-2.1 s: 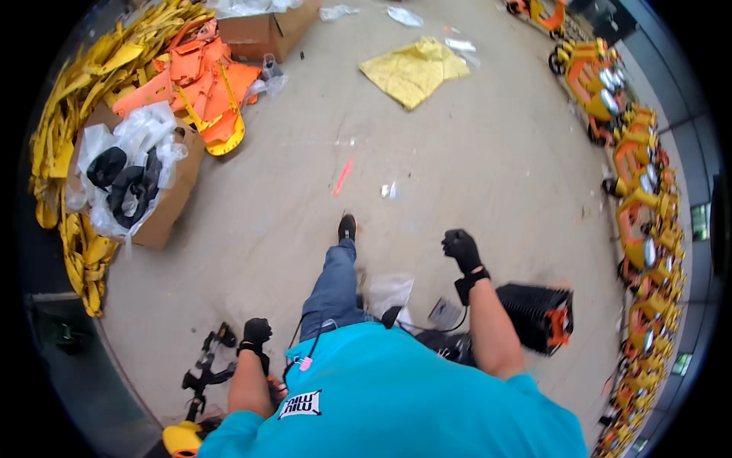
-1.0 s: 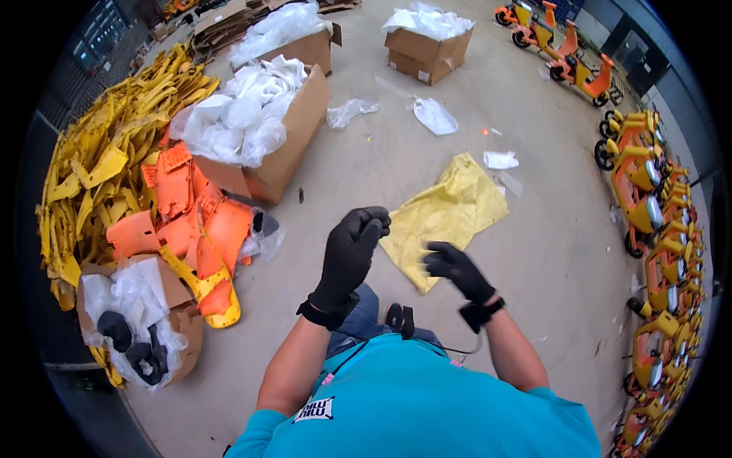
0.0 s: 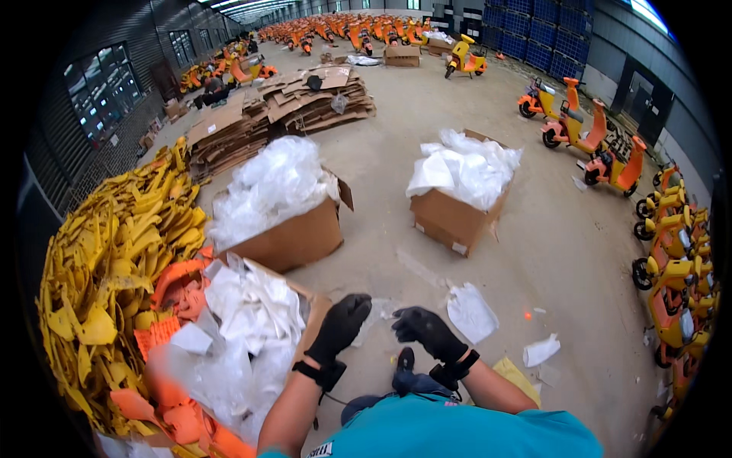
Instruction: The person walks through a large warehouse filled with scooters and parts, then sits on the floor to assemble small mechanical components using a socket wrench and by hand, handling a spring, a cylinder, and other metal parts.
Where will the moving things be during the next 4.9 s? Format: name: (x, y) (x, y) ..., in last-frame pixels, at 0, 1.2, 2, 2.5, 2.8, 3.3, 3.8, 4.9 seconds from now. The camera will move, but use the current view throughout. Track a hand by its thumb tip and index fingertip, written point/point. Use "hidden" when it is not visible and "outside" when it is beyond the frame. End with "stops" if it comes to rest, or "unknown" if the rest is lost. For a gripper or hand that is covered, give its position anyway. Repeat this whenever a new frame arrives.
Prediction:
left hand: (367, 306)/(370, 303) (379, 107)/(382, 110) (352, 111)/(351, 109) (360, 102)/(359, 102) (367, 93)/(364, 96) (373, 71)/(373, 72) (363, 74)/(363, 74) (329, 60)/(329, 60)
right hand: (408, 315)/(397, 314) (382, 95)/(381, 99) (433, 133)/(438, 136) (430, 89)/(433, 92) (415, 70)/(415, 71) (424, 89)/(424, 87) (383, 51)/(384, 52) (345, 46)/(346, 47)

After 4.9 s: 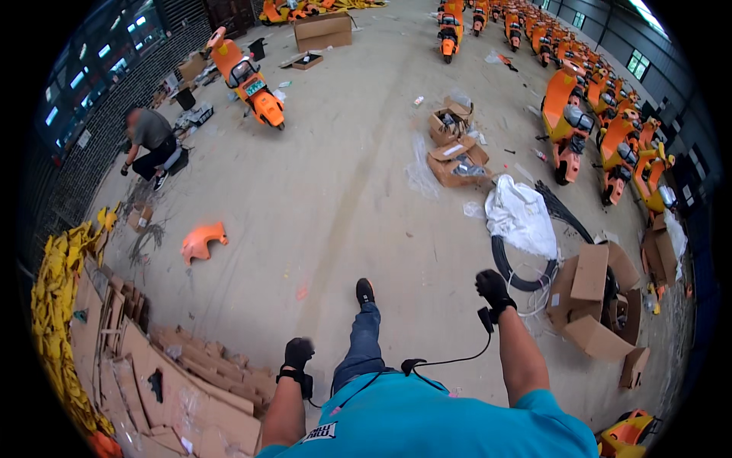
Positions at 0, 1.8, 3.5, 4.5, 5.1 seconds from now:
left hand: (311, 350)/(309, 351) (356, 62)/(355, 65) (385, 30)/(384, 31) (396, 13)/(395, 12) (404, 2)/(404, 2)
right hand: (478, 277)/(477, 280) (440, 110)/(439, 110) (432, 16)/(432, 17) stops

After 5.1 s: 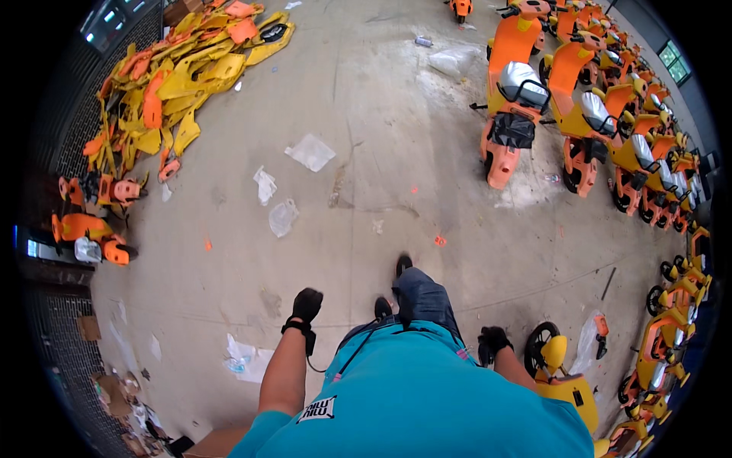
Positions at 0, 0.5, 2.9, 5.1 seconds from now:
left hand: (319, 301)/(318, 300) (323, 188)/(319, 189) outside outside
right hand: (477, 334)/(478, 338) (485, 159)/(488, 162) outside outside

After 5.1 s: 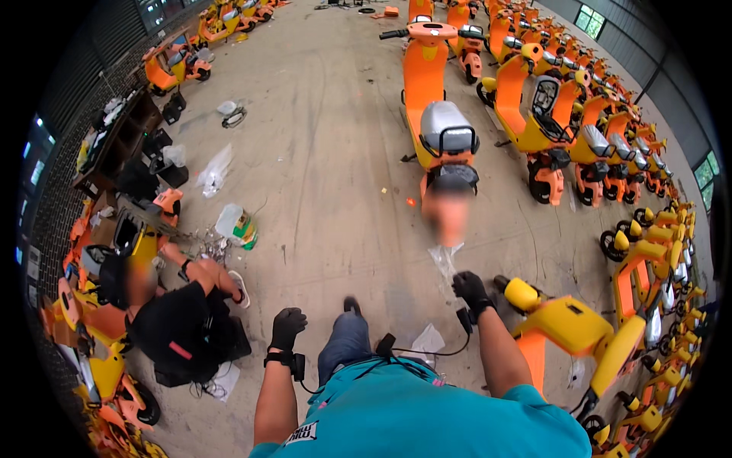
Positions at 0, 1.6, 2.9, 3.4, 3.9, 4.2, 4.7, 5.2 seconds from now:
left hand: (296, 315)/(300, 316) (276, 100)/(275, 100) (308, 42)/(307, 41) (308, 36)/(307, 35) (314, 27)/(312, 27) (320, 18)/(319, 18) (318, 17)/(317, 16) (321, 8)/(321, 8)
right hand: (452, 289)/(452, 292) (375, 90)/(376, 91) (362, 40)/(362, 40) (367, 29)/(369, 30) (359, 16)/(360, 17) (361, 17)/(360, 17) (355, 2)/(356, 3) (358, 7)/(359, 8)

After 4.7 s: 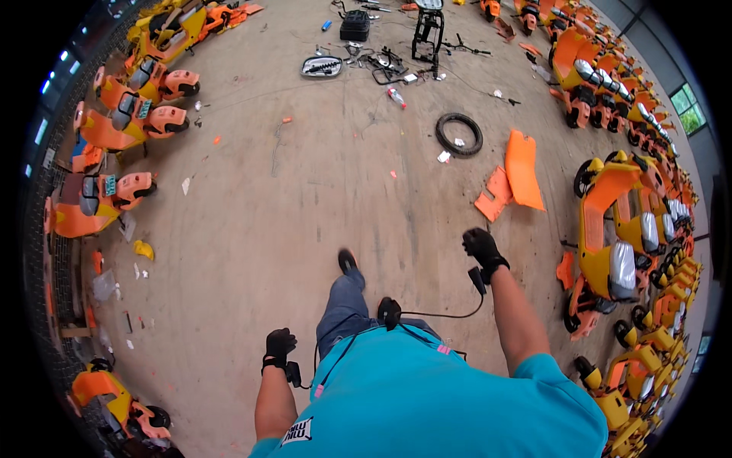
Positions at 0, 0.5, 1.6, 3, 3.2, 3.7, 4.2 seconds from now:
left hand: (292, 342)/(289, 340) (286, 187)/(285, 190) (270, 66)/(268, 66) (259, 12)/(258, 11) (267, 7)/(266, 5) outside outside
right hand: (464, 235)/(463, 239) (461, 229)/(462, 232) (390, 83)/(391, 87) (336, 11)/(335, 14) (336, 1)/(335, 4) outside outside

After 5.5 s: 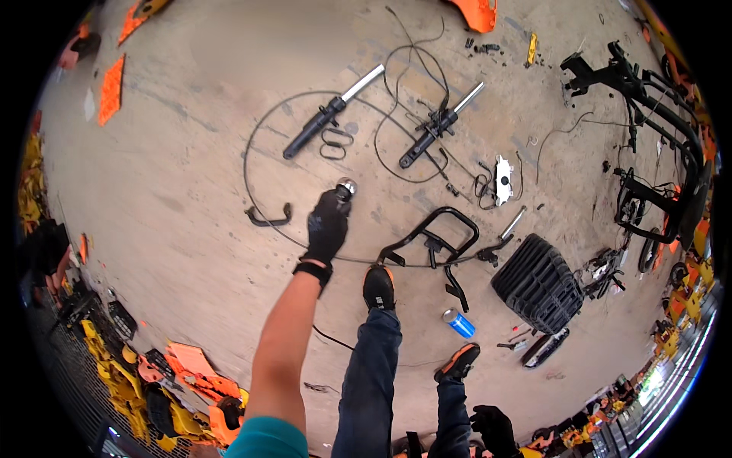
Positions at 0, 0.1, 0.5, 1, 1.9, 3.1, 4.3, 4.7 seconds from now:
ratchet socket wrench with red handle: (339, 199) (362, 203) (499, 391) (494, 435) (525, 446) (553, 275) (509, 358) (505, 411)
left hand: (349, 207)/(344, 202) (382, 213)/(374, 209) (502, 389)/(501, 382) (511, 413)/(512, 406) (540, 437)/(540, 429) (546, 253)/(538, 234) (522, 331)/(524, 324) (522, 394)/(525, 389)
right hand: (479, 416)/(477, 410) (483, 406)/(482, 399) (481, 401)/(482, 395) (483, 433)/(476, 433) (530, 429)/(523, 431) (557, 263)/(541, 257) (508, 346)/(510, 334) (511, 405)/(514, 393)

